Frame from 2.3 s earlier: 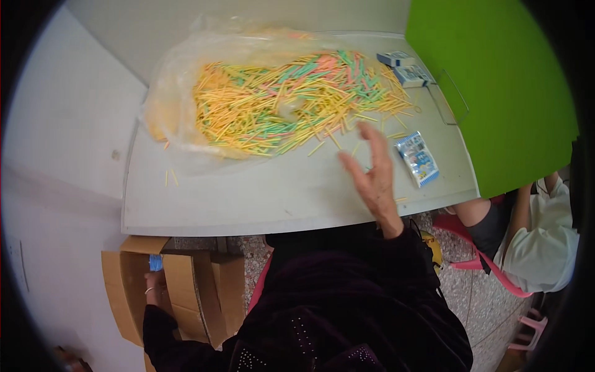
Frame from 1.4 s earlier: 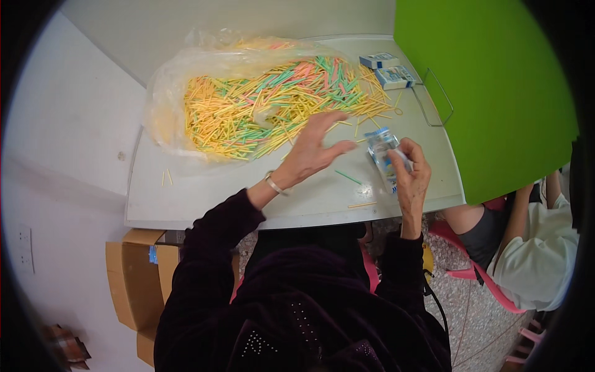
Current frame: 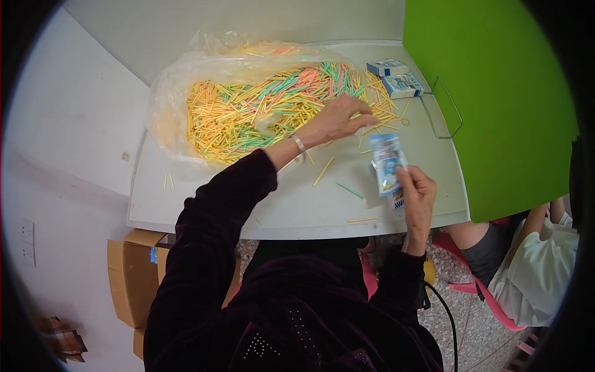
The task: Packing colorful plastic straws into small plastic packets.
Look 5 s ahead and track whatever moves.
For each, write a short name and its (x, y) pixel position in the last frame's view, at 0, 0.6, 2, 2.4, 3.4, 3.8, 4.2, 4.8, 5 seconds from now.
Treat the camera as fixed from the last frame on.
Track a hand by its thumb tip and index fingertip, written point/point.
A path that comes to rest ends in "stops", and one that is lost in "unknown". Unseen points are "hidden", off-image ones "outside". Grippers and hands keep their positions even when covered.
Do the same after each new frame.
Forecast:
blue and clear plastic packet: (388, 165) (424, 154) (354, 118) (346, 111) (326, 162) (326, 164) (322, 160) (314, 165) (313, 167)
bunch of yellow straws: hidden hidden (329, 128) (320, 131) (304, 116) (305, 127) (316, 141) (320, 167) (319, 170)
left hand: (374, 127)/(366, 121) (371, 124)/(353, 101) (333, 126)/(334, 112) (318, 112)/(326, 114) (305, 97)/(328, 113) (303, 112)/(327, 119) (319, 136)/(327, 124) (320, 155)/(324, 135) (321, 159)/(323, 139)
right hand: (396, 171)/(392, 176) (431, 166)/(423, 170) (357, 125)/(350, 117) (358, 120)/(355, 112) (344, 165)/(337, 166) (343, 166)/(335, 167) (345, 167)/(336, 163) (328, 170)/(322, 165) (325, 173)/(319, 169)

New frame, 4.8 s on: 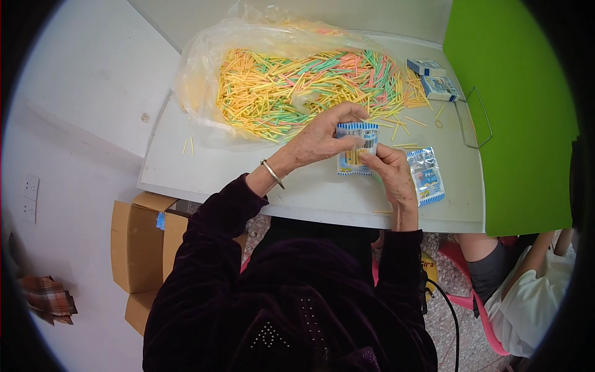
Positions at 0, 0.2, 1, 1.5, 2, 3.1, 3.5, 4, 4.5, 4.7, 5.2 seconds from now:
blue and clear plastic packet: (356, 149) (356, 151) (293, 175) (279, 175) stops
blue and clear plastic packet: hidden hidden (420, 176) (424, 171) (411, 167) (368, 173) stops
bunch of yellow straws: (354, 153) (353, 156) (288, 179) hidden hidden (279, 181) stops
left hand: (360, 140)/(366, 122) (359, 145)/(364, 126) (297, 166)/(302, 149) (378, 168)/(382, 150) (407, 162)/(407, 156) (320, 93)/(326, 77) (324, 86)/(331, 73) (326, 84)/(328, 72) (328, 87)/(324, 71) (327, 89)/(322, 75) (319, 81)/(318, 65)
right hand: (363, 158)/(357, 151) (360, 160)/(354, 155) (429, 168)/(440, 163) (436, 171)/(444, 169) (416, 173)/(419, 168) (376, 172)/(376, 178) stops

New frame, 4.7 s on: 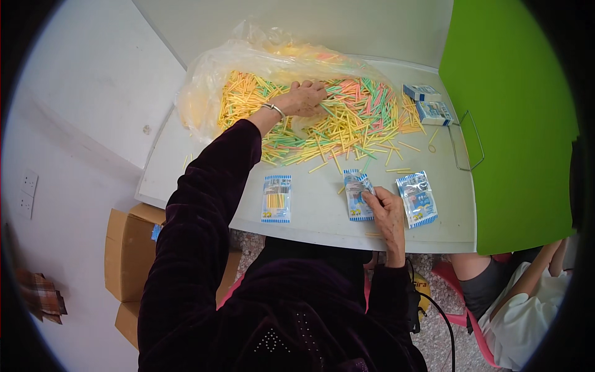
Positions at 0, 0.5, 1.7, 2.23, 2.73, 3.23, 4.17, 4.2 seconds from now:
blue and clear plastic packet: (359, 195) (360, 196) (358, 195) (378, 161) (373, 132) (375, 134) (360, 150) (359, 151)
bunch of colorful straws: hidden hidden hidden (324, 80) (338, 122) (335, 123) (314, 95) (314, 94)
left hand: (325, 114)/(320, 100) (317, 106)/(317, 89) (325, 95)/(323, 89) (333, 75)/(337, 83) (354, 121)/(359, 121) (341, 113)/(350, 116) (322, 88)/(331, 98) (322, 87)/(333, 97)
right hand: (366, 195)/(367, 199) (366, 197)/(368, 200) (365, 196)/(366, 199) (380, 163)/(376, 154) (374, 135)/(369, 126) (380, 133)/(378, 122) (361, 152)/(357, 155) (361, 154)/(356, 157)

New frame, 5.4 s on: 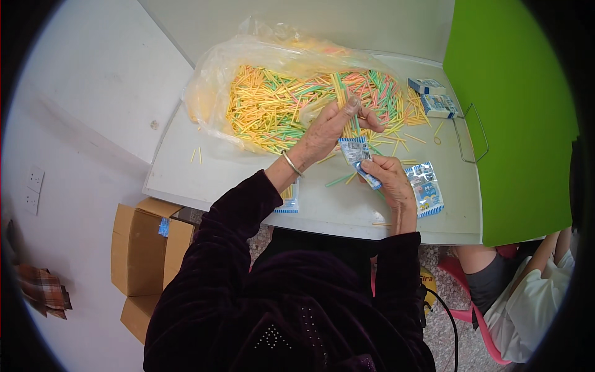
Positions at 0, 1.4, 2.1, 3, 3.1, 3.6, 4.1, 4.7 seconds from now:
blue and clear plastic packet: (360, 162) (358, 147) (361, 162) (350, 169) (325, 173) (291, 175) stops
blue and clear plastic packet: hidden hidden hidden (424, 189) (424, 189) (418, 186) (421, 176) (368, 176)
bunch of colorful straws: (347, 108) (358, 152) (359, 166) (346, 172) (321, 177) (284, 181) stops
left hand: (356, 98)/(373, 117) (361, 134)/(363, 120) (365, 154)/(368, 144) (347, 164)/(351, 152) (325, 169)/(328, 156) (333, 174)/(334, 154) (390, 161)/(388, 142) (367, 164)/(370, 159)
right hand: (364, 161)/(360, 171) (366, 152)/(359, 144) (360, 166)/(354, 165) (349, 175)/(346, 167) (374, 171)/(380, 158) (423, 182)/(433, 179) (430, 173)/(434, 172) (377, 178)/(378, 176)

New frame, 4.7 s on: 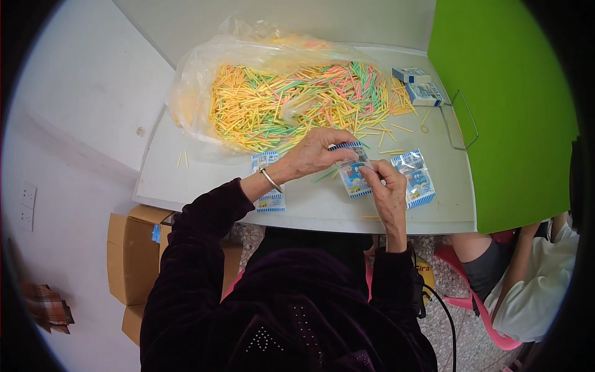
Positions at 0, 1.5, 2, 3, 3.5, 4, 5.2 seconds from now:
blue and clear plastic packet: (353, 169) (347, 176) (344, 176) (354, 168) (380, 108) (376, 110) (376, 116)
bunch of colorful straws: hidden hidden hidden hidden (347, 101) (355, 121) (342, 113)
left hand: (353, 157)/(356, 152) (341, 138)/(352, 103) (344, 111)/(348, 99) (347, 99)/(341, 96) (348, 83)/(358, 88) (363, 105)/(368, 111) (340, 93)/(348, 95)
right hand: (364, 170)/(365, 168) (358, 175)/(358, 178) (357, 175)/(357, 177) (362, 169)/(361, 176) (377, 120)/(370, 114) (374, 117)/(367, 109) (385, 118)/(381, 114)

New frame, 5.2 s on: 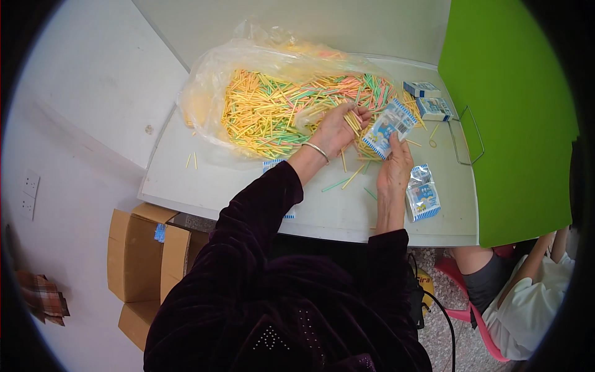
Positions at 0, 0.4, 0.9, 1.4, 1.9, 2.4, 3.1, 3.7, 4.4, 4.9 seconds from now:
blue and clear plastic packet: (389, 129) (378, 141) (367, 155) (362, 164) (362, 167) (366, 169) stops
bunch of colorful straws: (354, 125) (354, 125) (348, 98) (354, 108) (355, 112) (358, 116) (342, 115) (349, 124) (351, 128) (360, 138)
left hand: (353, 104)/(361, 107) (357, 106)/(360, 105) (351, 78)/(366, 93) (361, 88)/(376, 108) (359, 92)/(377, 110) (366, 97)/(381, 121) (337, 93)/(354, 103) (355, 113)/(370, 128) (359, 115)/(372, 129) (368, 133)/(379, 141)
right hand: (397, 132)/(392, 127) (383, 144)/(380, 140) (374, 156)/(366, 157) (370, 164)/(363, 163) (369, 169)/(363, 170) (374, 169)/(367, 169) (372, 173)/(366, 173) (377, 169)/(369, 168) (374, 172)/(367, 175) (376, 169)/(369, 168)

